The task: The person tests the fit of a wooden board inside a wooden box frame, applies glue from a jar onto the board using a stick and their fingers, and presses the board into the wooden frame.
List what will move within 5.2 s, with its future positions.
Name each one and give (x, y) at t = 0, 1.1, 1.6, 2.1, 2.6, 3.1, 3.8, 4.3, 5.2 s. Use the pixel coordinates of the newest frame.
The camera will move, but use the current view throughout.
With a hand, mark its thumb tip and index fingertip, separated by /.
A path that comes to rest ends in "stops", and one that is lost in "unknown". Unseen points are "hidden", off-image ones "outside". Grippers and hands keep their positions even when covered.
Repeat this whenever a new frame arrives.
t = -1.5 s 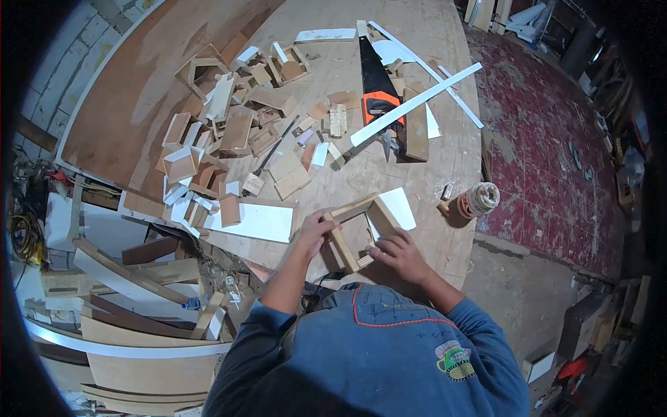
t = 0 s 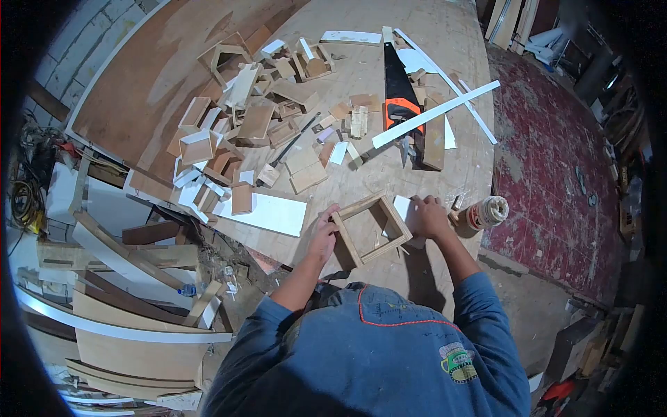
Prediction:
square wooden box frame: (370, 230) (368, 232) (376, 230) (379, 230) (375, 210) (356, 237) (340, 253) (340, 253) (349, 241)
square board with one white face: (409, 214) (376, 234) (434, 231) (442, 234) (442, 234) (442, 234) (435, 246) (445, 250) (348, 235)
left hand: (337, 226)/(338, 205) (340, 224)/(337, 210) (345, 220)/(337, 205) (353, 220)/(353, 208) (334, 207)/(338, 195) (319, 210)/(328, 208) (451, 371)/(479, 344) (308, 343)/(322, 305) (326, 242)/(322, 214)
right hand: (416, 230)/(418, 199) (392, 248)/(404, 218) (453, 236)/(451, 227) (423, 248)/(423, 232) (416, 238)/(411, 214) (401, 254)/(401, 241) (432, 237)/(429, 222) (459, 252)/(460, 239) (369, 231)/(379, 224)

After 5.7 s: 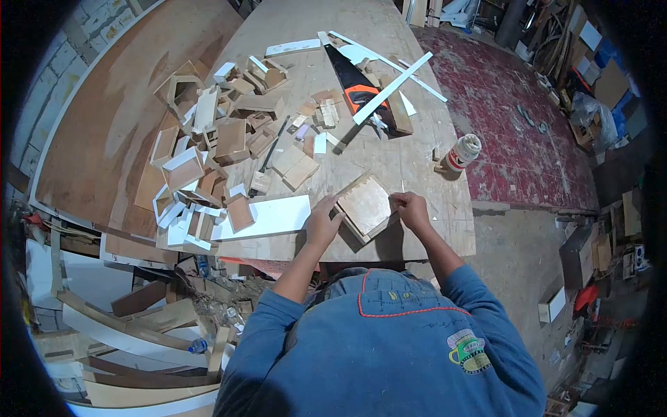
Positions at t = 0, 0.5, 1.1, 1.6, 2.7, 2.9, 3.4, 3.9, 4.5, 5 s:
left hand: (342, 215)/(336, 197) (342, 216)/(335, 197) (344, 216)/(335, 193) (506, 349)/(538, 328) (554, 241)/(551, 239) (568, 197)/(563, 208) (554, 170)/(567, 168) (561, 177)/(572, 178) (565, 211)/(576, 208) (536, 293)/(568, 222)
right hand: (399, 207)/(392, 197) (396, 205)/(395, 196) (397, 207)/(395, 195) (459, 187)/(457, 180) (472, 144)/(474, 127) (469, 143)/(470, 128) (469, 146)/(470, 132) (467, 147)/(467, 132) (464, 149)/(466, 131) (462, 161)/(473, 146)

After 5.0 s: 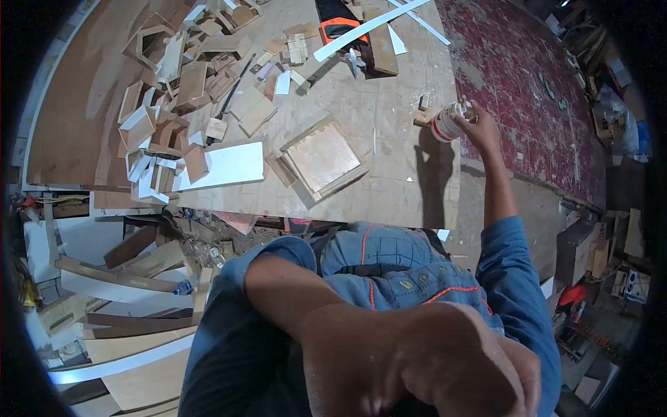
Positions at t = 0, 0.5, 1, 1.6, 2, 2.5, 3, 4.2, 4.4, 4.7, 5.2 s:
glue jar with red label: (451, 122) (452, 127) (453, 126) (444, 128) (441, 130) (442, 132) (459, 137) (442, 137) (440, 140) (447, 146) (447, 146)
thin glue applicator stick: hidden hidden hidden hidden hidden (461, 122) hidden (470, 126) (463, 132) (462, 148) (467, 143)
right hand: (452, 117)/(471, 101) (452, 126)/(477, 114) (455, 118)/(477, 111) (445, 128)/(462, 116) (450, 114)/(453, 102) (475, 129)/(475, 130) (477, 139)/(474, 138) (480, 126)/(483, 122) (470, 136)/(473, 129) (471, 157)/(476, 148) (477, 146)/(481, 143)

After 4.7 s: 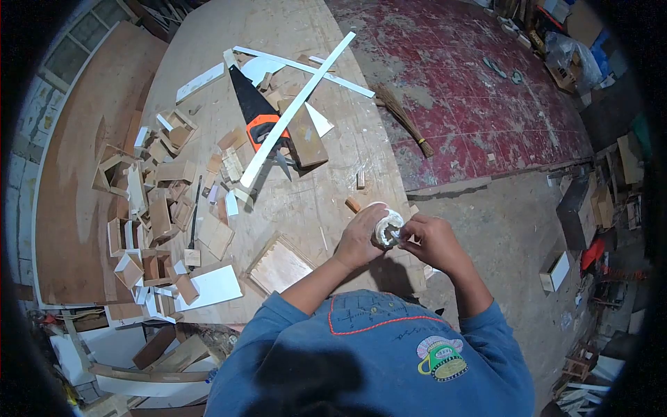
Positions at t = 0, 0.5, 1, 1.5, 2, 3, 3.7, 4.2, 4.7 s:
glue jar with red label: (386, 229) (386, 229) (371, 220) (332, 205) (327, 202) (308, 200) (326, 196) (337, 198) (333, 201)
thin glue applicator stick: (396, 234) (396, 231) (392, 215) (361, 201) (348, 200) (353, 183) (353, 221) (352, 251) (352, 251)
left hand: (391, 241)/(387, 212) (389, 239)/(385, 210) (379, 237)/(364, 204) (340, 215)/(323, 186) (335, 215)/(319, 186) (322, 213)/(296, 185) (334, 211)/(317, 181) (341, 211)/(335, 183) (341, 212)/(324, 183)
right hand: (405, 243)/(407, 234) (405, 235)/(409, 228) (409, 220)/(405, 209) (381, 204)/(378, 194) (358, 205)/(364, 198) (368, 194)/(370, 189) (357, 214)/(339, 191) (369, 207)/(360, 203) (350, 217)/(342, 199)

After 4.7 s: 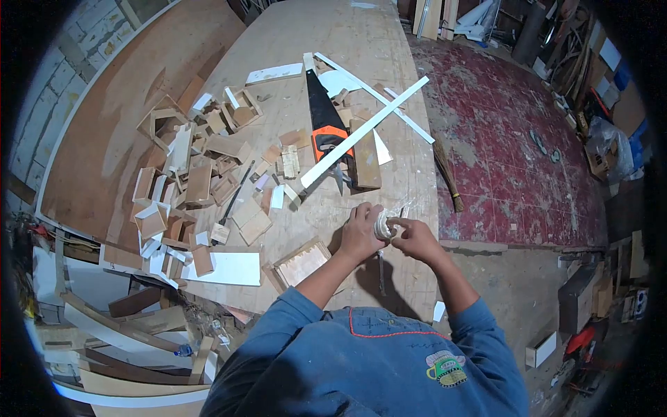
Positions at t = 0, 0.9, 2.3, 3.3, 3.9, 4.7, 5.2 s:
right hand: (395, 243)/(392, 225) (399, 249)/(391, 234) (400, 261)/(392, 243) (397, 247)/(390, 228) (397, 245)/(389, 225) (399, 237)/(390, 226) (411, 222)/(399, 211)

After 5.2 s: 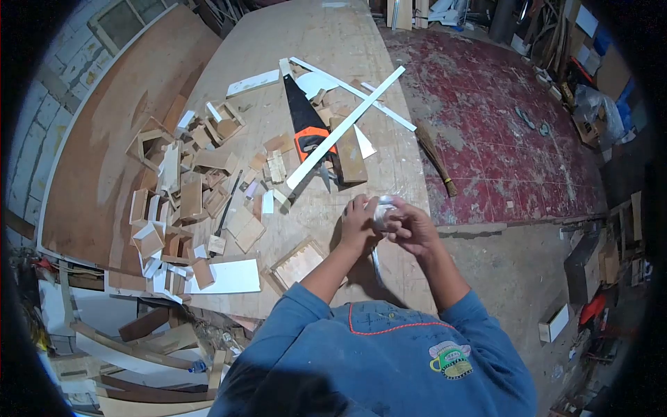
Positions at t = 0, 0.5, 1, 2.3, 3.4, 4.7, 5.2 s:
square board with one white face: (299, 266) (299, 266) (299, 266) (299, 266) (273, 299) (227, 295) (217, 296)
glue jar with red label: (380, 214) (348, 203) (353, 206) (344, 217) stops
left hand: (380, 227)/(375, 199) (356, 216)/(341, 188) (362, 221)/(344, 192) (342, 241)/(318, 200) (252, 281)/(289, 254) (220, 283)/(251, 261) (216, 279)/(254, 256)
right hand: (395, 208)/(382, 199) (382, 226)/(391, 200) (347, 216)/(364, 176) (394, 209)/(402, 192) (364, 288)/(352, 252) (302, 275)/(287, 253) (301, 265)/(276, 250)

